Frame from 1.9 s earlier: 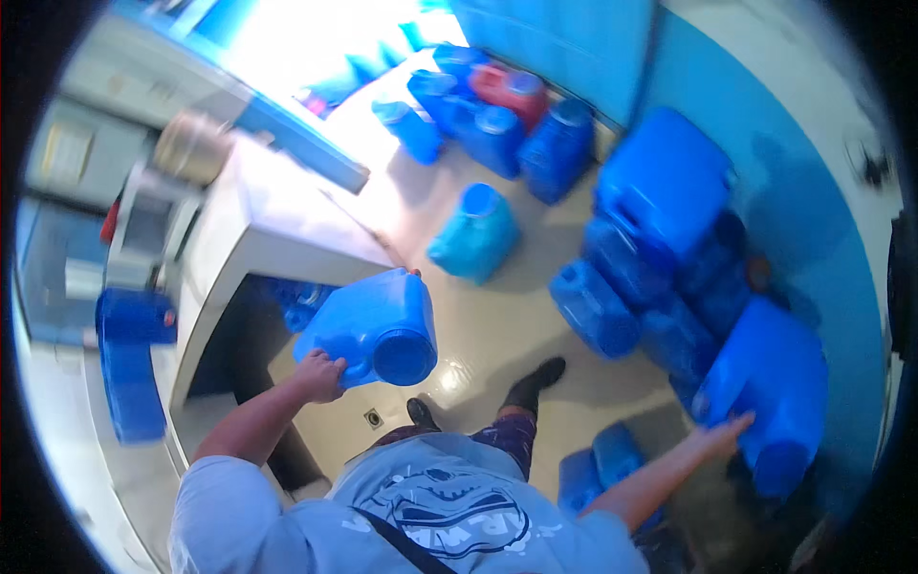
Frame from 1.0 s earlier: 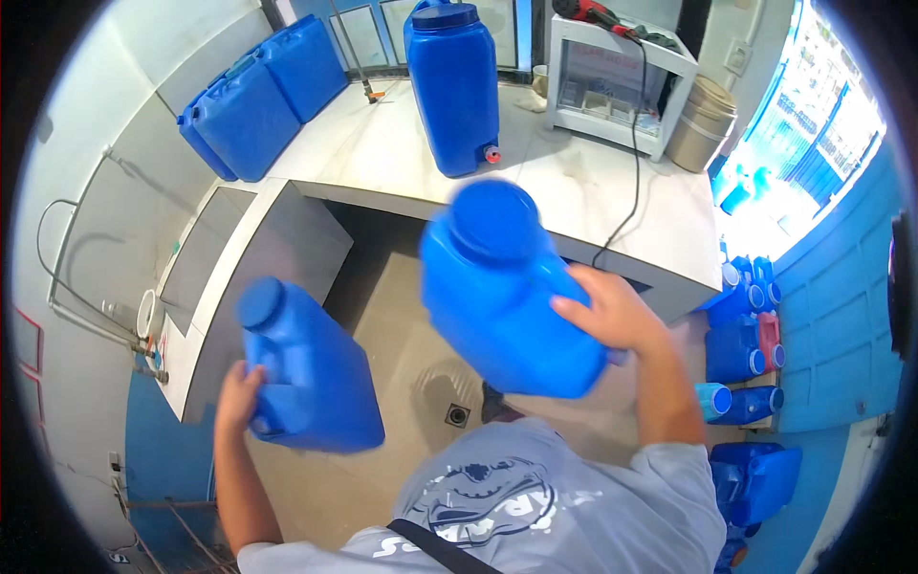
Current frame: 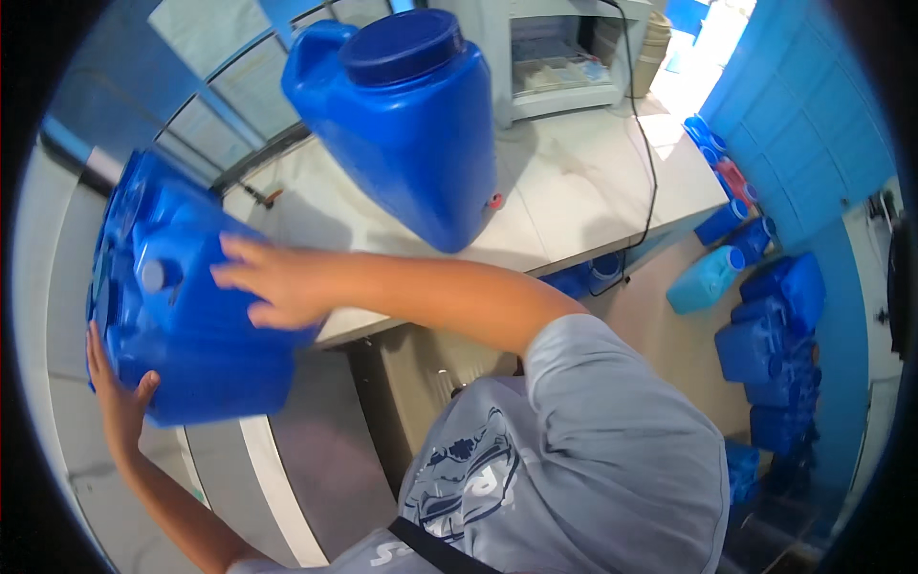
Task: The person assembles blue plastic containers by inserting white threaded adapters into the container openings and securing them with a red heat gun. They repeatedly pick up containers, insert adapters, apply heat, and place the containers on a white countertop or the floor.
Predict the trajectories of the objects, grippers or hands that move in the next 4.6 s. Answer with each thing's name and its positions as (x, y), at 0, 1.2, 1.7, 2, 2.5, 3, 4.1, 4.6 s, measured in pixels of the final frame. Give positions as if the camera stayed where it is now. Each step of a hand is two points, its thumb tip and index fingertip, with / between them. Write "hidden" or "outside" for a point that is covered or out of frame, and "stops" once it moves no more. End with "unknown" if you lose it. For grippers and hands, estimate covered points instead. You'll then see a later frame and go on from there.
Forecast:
blue container with red tap: (194, 376) (218, 392) stops
dark blue container with red tap: (402, 132) (375, 163) (369, 171) (374, 171) (396, 165) (362, 147) (390, 116) (408, 113)
dark blue screw lid: (402, 46) (361, 89) (286, 121) (343, 102) (539, 182) (524, 159) (452, 88) (551, 180)
left hand: (149, 372)/(93, 323) (386, 36)/(324, 65) (232, 106)/(212, 129) (236, 98)/(264, 101) (562, 181)/(551, 158) (528, 166)/(521, 145) (302, 31)/(319, 40) (301, 51)/(276, 81)
right hand: (257, 318)/(218, 270) (499, 90)/(497, 88) (450, 125)/(440, 90) (444, 175)/(415, 86) (546, 134)/(531, 170) (513, 191)/(513, 142) (448, 97)/(439, 80) (568, 213)/(553, 183)

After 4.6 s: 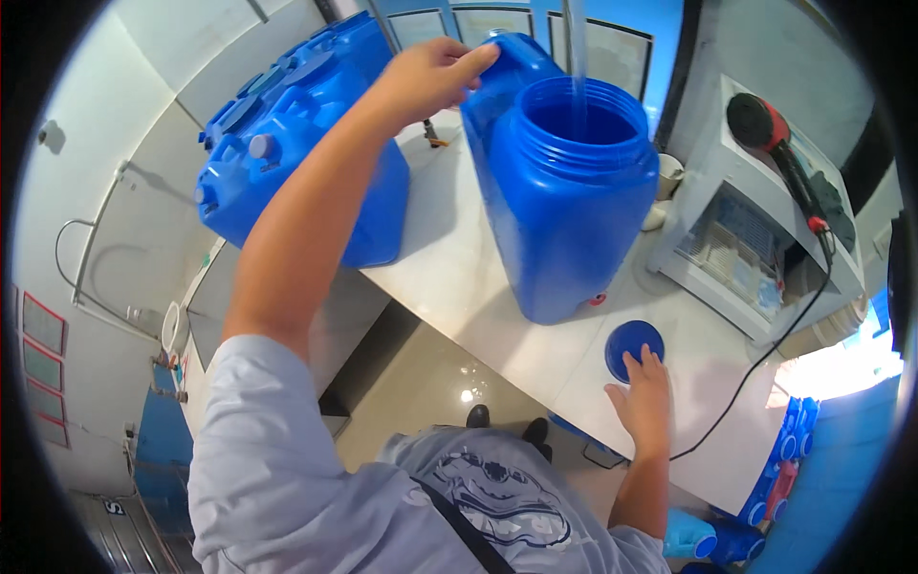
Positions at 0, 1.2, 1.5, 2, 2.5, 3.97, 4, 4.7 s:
white printed plastic seal sleeve: hidden hidden hidden hidden hidden (481, 314) (487, 313) (553, 332)
left hand: (493, 57)/(471, 65) (210, 149)/(208, 117) (251, 157)/(257, 135) (249, 147)/(236, 127) (297, 200)/(286, 163) (485, 314)/(481, 304) (488, 310)/(484, 303) (546, 341)/(544, 315)
right hand: (617, 388)/(634, 354) (397, 328)/(401, 302) (653, 322)/(660, 305) (773, 292)/(770, 290) (779, 290)/(777, 291) (714, 284)/(726, 282) (673, 290)/(689, 285) (562, 351)/(561, 346)

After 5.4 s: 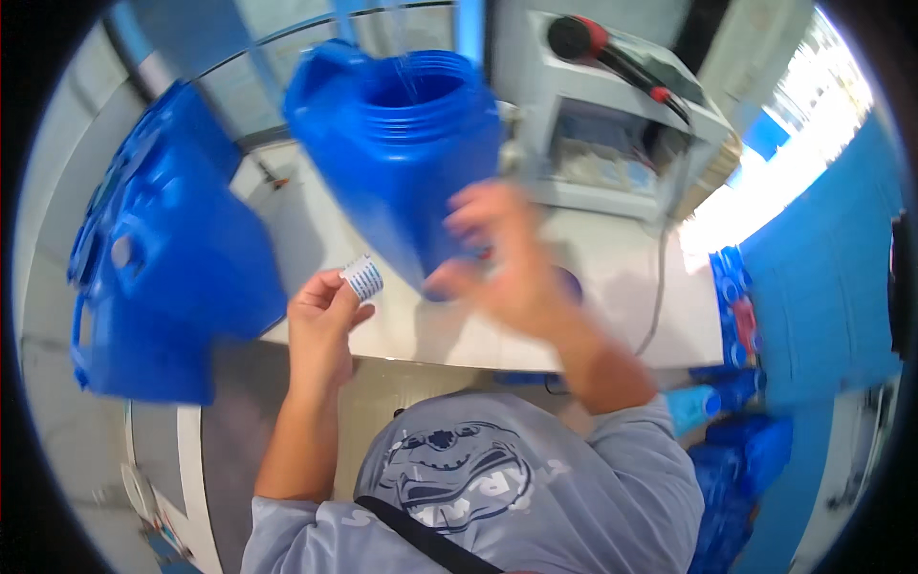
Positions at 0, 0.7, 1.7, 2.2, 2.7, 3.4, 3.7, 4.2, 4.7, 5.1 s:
blue container with red tap: (143, 359) (143, 359) (143, 359) (143, 359) (143, 359) (143, 359) (143, 359) (126, 355) (112, 392) (118, 377)
bright blue container marked CORITA: (194, 258) (194, 258) (194, 258) (194, 258) (194, 258) (194, 258) (194, 258) (194, 258) (191, 242) (156, 328)
bright blue screw lid: hidden (141, 160) (141, 160) (141, 160) (141, 160) (141, 160) (141, 160) (141, 160) (131, 173) (157, 362)
red and black heat gun: (605, 55) (628, 11) (270, 255) (237, 284) (245, 252) (669, 50) (614, 55) (613, 64) stops
white printed plastic seal sleeve: (361, 277) (119, 266) (130, 242) (126, 247) (121, 254) (121, 254) (121, 254) (121, 254) (191, 189) (171, 222)
left hand: (350, 279)/(356, 275) (115, 272)/(117, 268) (144, 255)/(122, 217) (141, 269)/(110, 219) (139, 252)/(113, 221) (133, 249)/(116, 237) (66, 288)/(52, 290) (76, 361)/(67, 343) (65, 370)/(50, 348) (64, 252)/(88, 246)
right hand: (440, 271)/(457, 216) (630, 33)/(640, 35) (300, 345)/(322, 286) (240, 355)/(262, 308) (296, 365)/(299, 305) (685, 86)/(693, 83) (649, 57)/(658, 42) (127, 207)/(146, 171) (171, 183)/(174, 163) (90, 265)/(82, 259)

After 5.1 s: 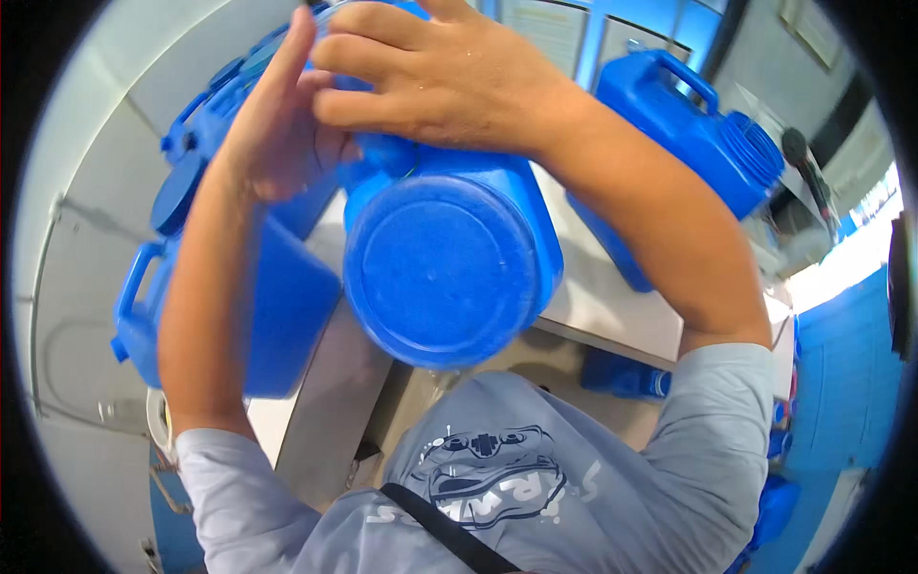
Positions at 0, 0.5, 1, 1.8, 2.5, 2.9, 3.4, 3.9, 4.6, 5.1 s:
blue container with red tap: (251, 301) (251, 301) (251, 301) (251, 301) (251, 301) (251, 301) (251, 301) (251, 301) (228, 307) (298, 211)
bright blue container marked CORITA: (459, 222) (469, 155) (419, 150) (428, 128) (381, 87) (429, 111) stops
bright blue screw lid: (440, 270) (626, 244) (575, 208) (543, 216) (570, 234) (592, 251) (535, 189) (499, 100) (543, 234) (543, 234)
white printed plastic seal sleeve: (477, 111) (460, 148) (503, 210) (507, 183) (501, 157) outside hidden hidden hidden hidden
left hand: (323, 35)/(394, 55) (591, 237)/(585, 192) (572, 230)/(580, 214) (565, 216)/(571, 198) (508, 176)/(515, 161) (451, 51)/(438, 42) (345, 124)/(308, 109) (433, 184)/(379, 152) (101, 360)/(110, 333) (181, 221)/(152, 218)
right hand: (379, 81)/(353, 67) (631, 225)/(588, 253) (581, 203)/(576, 196) (536, 223)/(552, 192) (550, 256)/(583, 205) (599, 247)/(585, 239) (531, 191)/(531, 183) (508, 106)/(506, 104) (508, 273)/(501, 248) (795, 264)/(780, 254)

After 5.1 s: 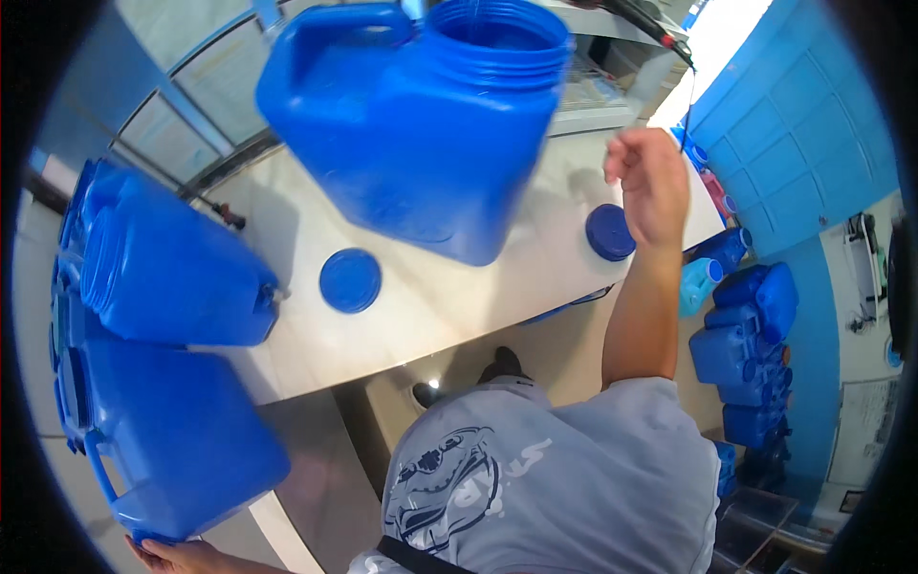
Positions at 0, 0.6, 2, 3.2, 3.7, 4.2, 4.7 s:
red and black heat gun: (631, 17) (631, 17) hidden outside (817, 390) (321, 423) (264, 451)
white printed plastic seal sleeve: hidden hidden (562, 254) (221, 555) (153, 539) stops
left hand: (134, 536)/(121, 538) (137, 522)/(138, 555) (556, 260)/(544, 253) (232, 561)/(222, 556) (153, 552)/(149, 543) (169, 534)/(125, 535) (178, 540)/(126, 540)
right hand: (660, 143)/(629, 140) (600, 84)/(598, 85) (576, 257)/(571, 255) outside (718, 467)/(660, 423) (417, 545)/(346, 455) (355, 556)/(307, 524)

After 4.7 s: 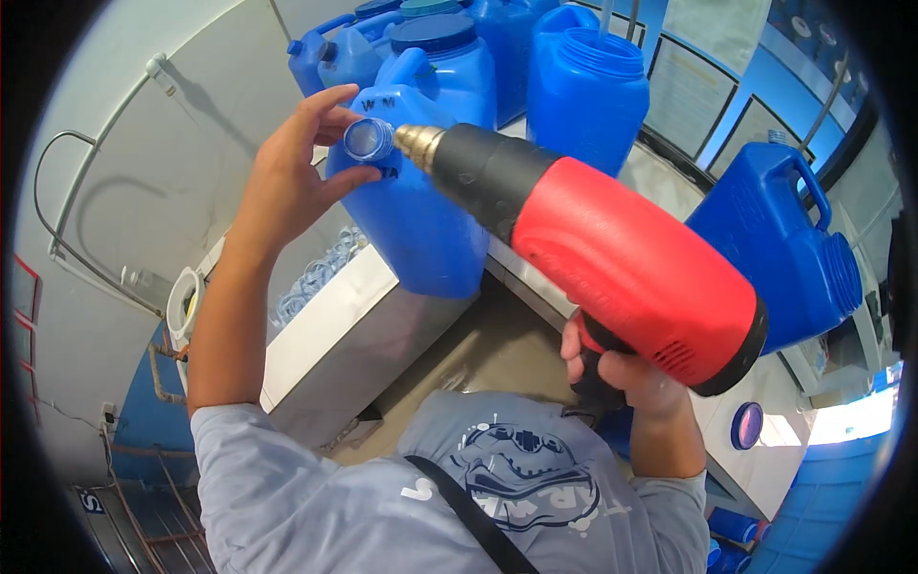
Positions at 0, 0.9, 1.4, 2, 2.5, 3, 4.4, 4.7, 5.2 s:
blue container with red tap: (423, 165) (423, 165) (435, 145) (451, 145) (455, 157) (525, 155) stops
red and black heat gun: (610, 251) hidden (877, 280) stops
white printed plastic seal sleeve: hidden hidden hidden hidden hidden hidden (713, 383) (697, 373) (580, 275)
left hand: (369, 172)/(357, 90) (313, 125)/(301, 103) (323, 120)/(298, 104) (349, 95)/(362, 63) (406, 43)/(412, 33) (298, 47)/(295, 34) (703, 377)/(708, 361) (685, 363)/(691, 352) (577, 281)/(570, 268)

